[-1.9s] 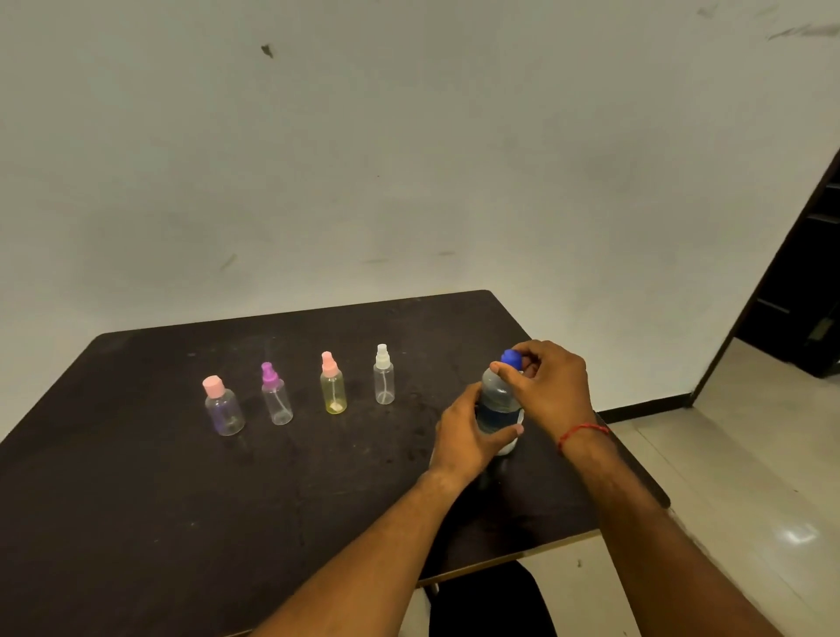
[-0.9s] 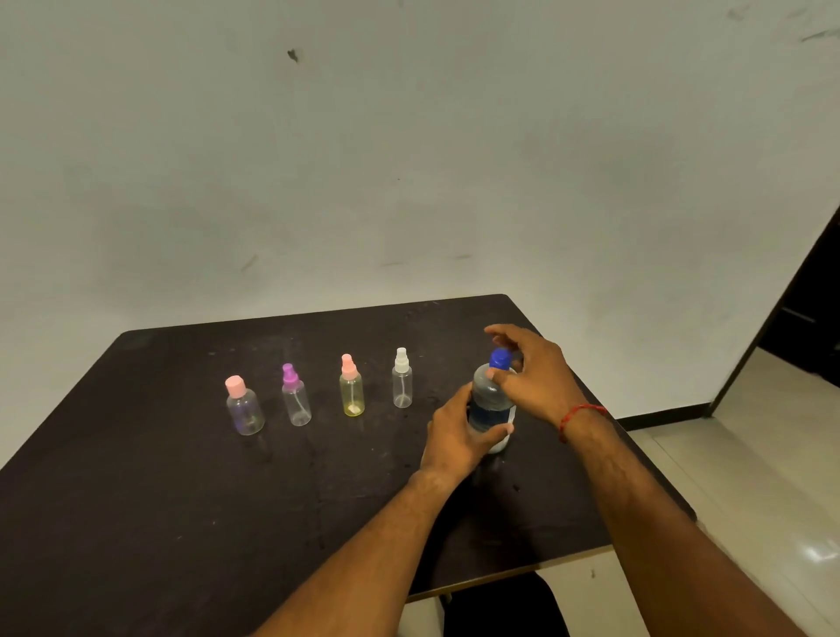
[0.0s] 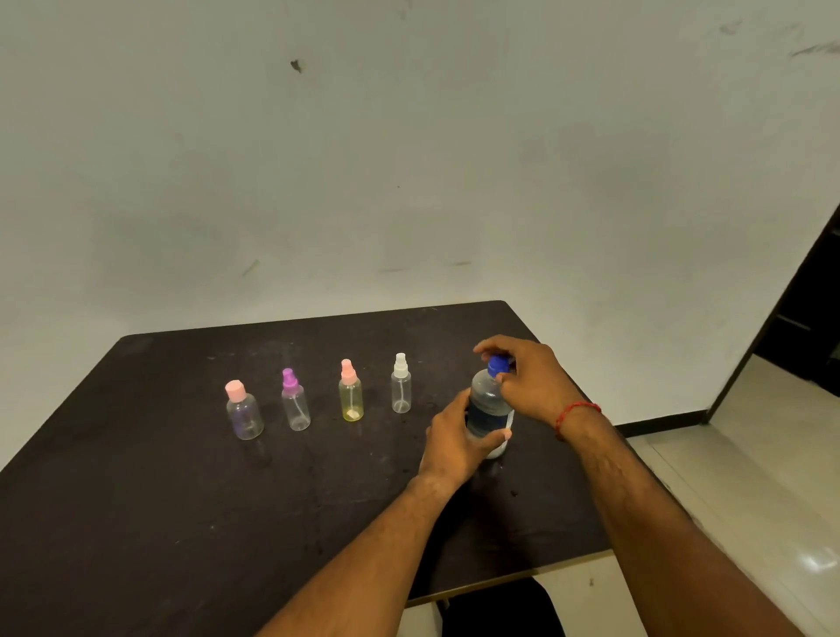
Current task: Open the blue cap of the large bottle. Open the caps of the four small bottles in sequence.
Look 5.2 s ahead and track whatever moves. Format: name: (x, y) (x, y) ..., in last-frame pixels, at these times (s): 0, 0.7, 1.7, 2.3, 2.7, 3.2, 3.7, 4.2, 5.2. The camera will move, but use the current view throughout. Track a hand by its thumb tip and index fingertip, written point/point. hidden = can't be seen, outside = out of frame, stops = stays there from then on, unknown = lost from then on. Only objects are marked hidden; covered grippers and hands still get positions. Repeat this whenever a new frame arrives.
blue screw cap: (499, 364) (534, 386) (526, 468) stops
small clear spray bottle: (400, 394) (400, 394) (400, 394) (400, 394) (398, 393) (386, 400) (393, 415) stops
white spray cap with tube: (400, 364) (400, 364) (400, 364) (400, 364) (401, 360) (392, 368) (396, 379) stops
left hand: (509, 432)/(486, 394) (510, 434)/(485, 393) (503, 441)/(480, 396) (388, 419)/(375, 405) (379, 415)/(367, 398) (400, 414)/(384, 397) (399, 430)/(392, 413) (397, 432)/(390, 410) (400, 426)/(394, 405)
right hand: (499, 382)/(476, 353) (521, 393)/(530, 375) (533, 482)/(547, 448) (399, 412)/(408, 388) (391, 366)/(399, 354) (377, 375)/(385, 371) (381, 389)/(385, 389) stops

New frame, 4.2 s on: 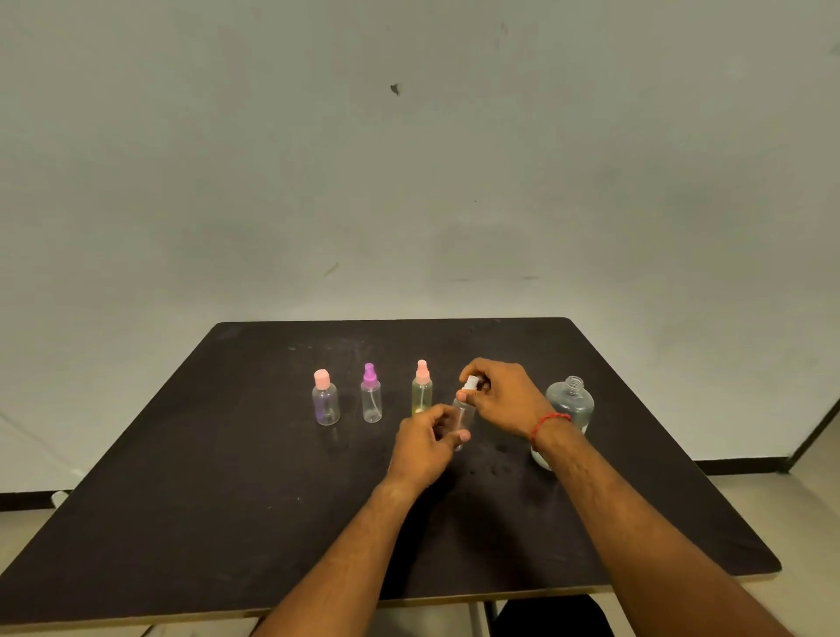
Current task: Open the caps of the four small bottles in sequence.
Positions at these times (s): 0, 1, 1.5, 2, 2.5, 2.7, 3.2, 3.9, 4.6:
small clear spray bottle: (462, 418) (466, 414) (464, 414) (459, 416) (461, 414) (463, 413) (469, 411) (467, 399) (478, 388)
white spray cap with tube: (471, 384) (474, 380) (476, 379) (472, 384) (474, 380) (474, 385) (486, 378) (509, 410) (497, 421)
left hand: (468, 433)/(462, 412) (471, 428)/(466, 408) (469, 429)/(465, 406) (468, 428)/(465, 406) (469, 428)/(466, 407) (470, 428)/(467, 409) (472, 432)/(466, 411) (469, 418)/(461, 405) (480, 409)/(476, 396)
right hand: (458, 392)/(461, 386) (459, 390)/(467, 388) (455, 387)/(467, 385) (453, 401)/(449, 375) (454, 394)/(461, 374) (469, 400)/(459, 391) (485, 392)/(471, 384) (501, 412)/(511, 410) (492, 422)/(499, 419)

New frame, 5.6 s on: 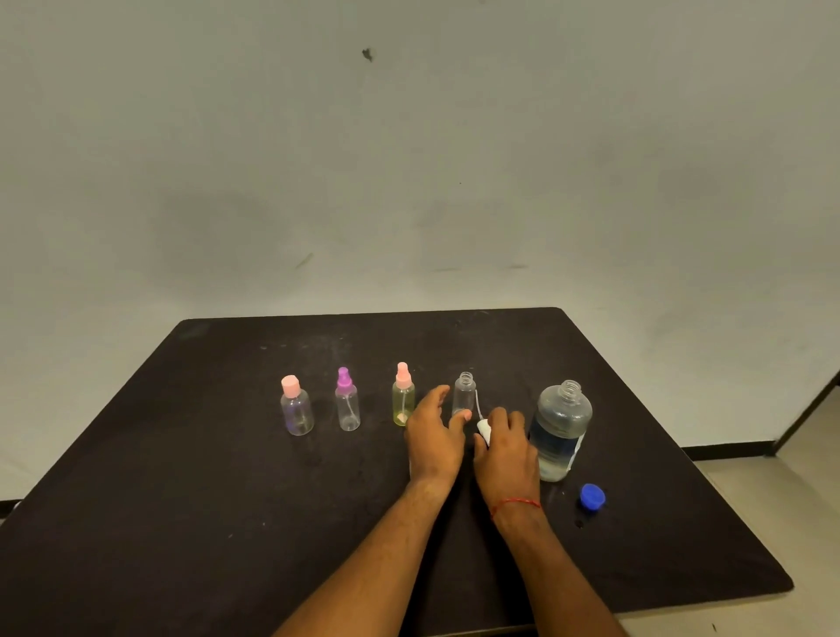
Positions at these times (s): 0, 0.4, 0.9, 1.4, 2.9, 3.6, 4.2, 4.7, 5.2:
pink spray cap with tube: (403, 374) (403, 374) (403, 374) (401, 378) (405, 373) (407, 372) (412, 376) (443, 359) (448, 407)
left hand: (466, 412)/(448, 387) (428, 412)/(422, 405) (395, 416)/(385, 400) (407, 411)/(405, 395) (414, 407)/(408, 393) (418, 408)/(408, 390) (419, 416)/(405, 397) (411, 413)/(397, 394) (409, 410)/(397, 394)
right hand: (477, 436)/(488, 423) (462, 432)/(470, 425) (408, 390)/(419, 380) (394, 390)/(400, 383) (400, 385)/(388, 369) (391, 385)/(403, 368) (400, 384)/(406, 382) (440, 367)/(429, 355) (441, 404)/(448, 406)

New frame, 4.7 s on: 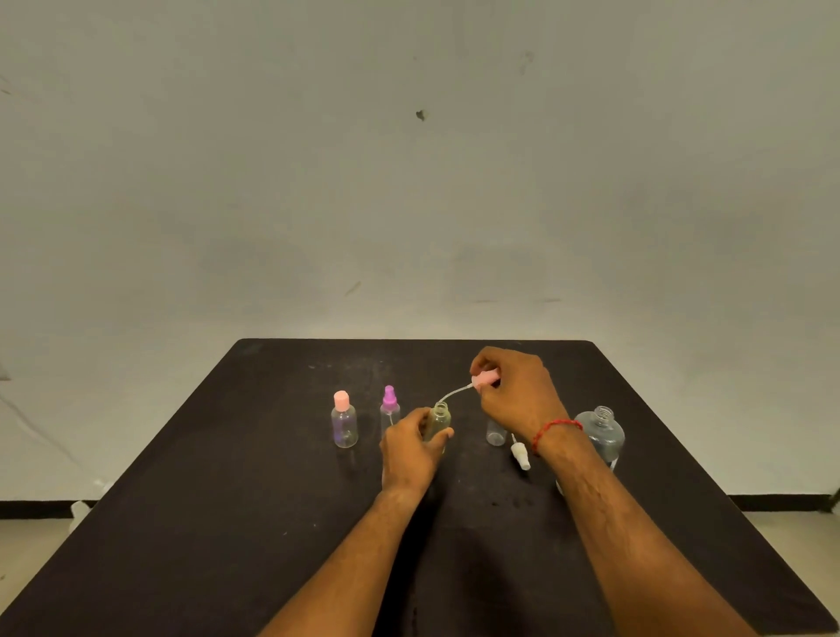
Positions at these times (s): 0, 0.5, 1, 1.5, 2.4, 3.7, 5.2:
small yellowish spray bottle: (438, 422) (437, 419) (441, 414) (445, 412) (445, 412) hidden (420, 422)
pink spray cap with tube: (484, 380) (486, 425) (475, 449) stops
left hand: (451, 430)/(437, 413) (448, 429)/(436, 414) (451, 427)/(438, 409) (454, 429)/(440, 409) (449, 435)/(438, 413) (386, 432)/(369, 413) (402, 421)/(389, 400)
right hand: (481, 387)/(471, 376) (479, 423)/(486, 424) (472, 446)/(477, 451) (467, 446)/(472, 446) (470, 440)/(475, 445) (399, 414)/(411, 400) (381, 393)/(387, 379)

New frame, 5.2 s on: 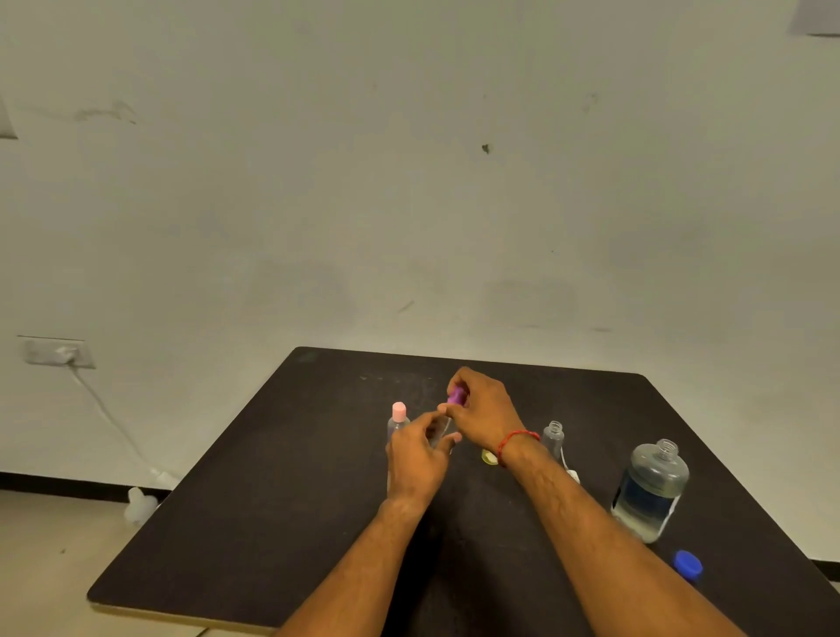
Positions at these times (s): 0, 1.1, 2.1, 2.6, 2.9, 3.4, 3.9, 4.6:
purple spray cap with tube: (457, 397) (460, 397) (508, 414) (482, 456) (476, 463) (471, 462) (470, 462) (464, 463)
left hand: (458, 437)/(446, 415) (459, 439)/(448, 419) (448, 442)/(437, 431) (447, 449)/(440, 443) (449, 446)/(442, 436) (447, 444)/(441, 428) (448, 448)/(437, 423) (427, 455)/(412, 430)
right hand: (440, 407)/(447, 394) (441, 410)/(448, 388) (493, 411)/(498, 407) (476, 454)/(486, 462) (468, 463)/(478, 467) stops

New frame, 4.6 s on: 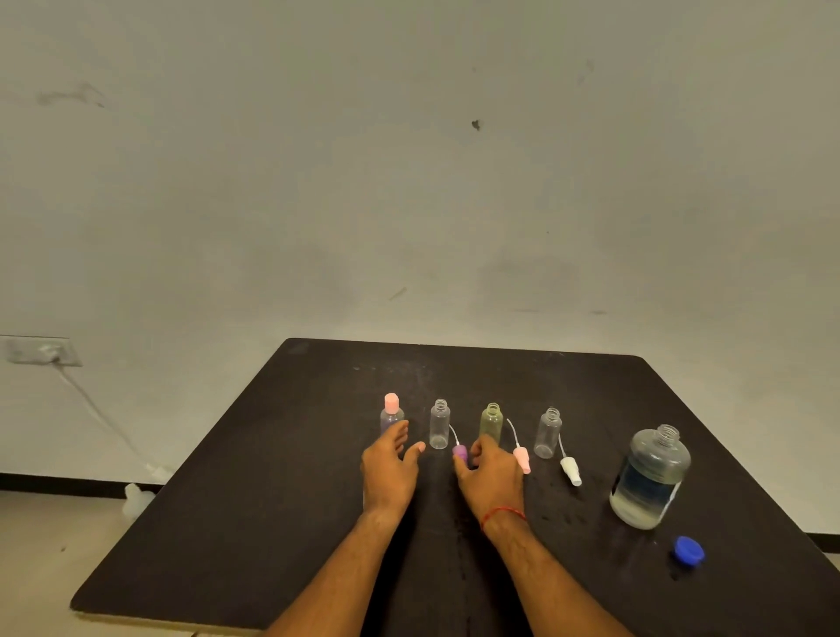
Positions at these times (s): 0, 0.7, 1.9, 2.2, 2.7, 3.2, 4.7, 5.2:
small wide purplish bottle: (391, 420) (391, 420) (376, 425) (376, 428) (377, 426) (376, 428) (370, 421) (377, 423)
pink round cap: (391, 402) (391, 402) (398, 396) (394, 403) (395, 398) (397, 398) (409, 437) (409, 448)
left hand: (421, 446)/(406, 421) (396, 440)/(388, 430) (399, 424)/(389, 409) (398, 431)/(388, 412) (396, 430)/(386, 411) (399, 436)/(384, 411) (384, 431)/(371, 415) (386, 436)/(377, 418)
right hand: (460, 448)/(474, 462) (458, 451)/(469, 462) (384, 403)/(391, 402) (382, 421)/(368, 397) (381, 415)/(373, 384) (373, 403)/(385, 392) (403, 437)/(404, 436) (409, 449)/(400, 455)

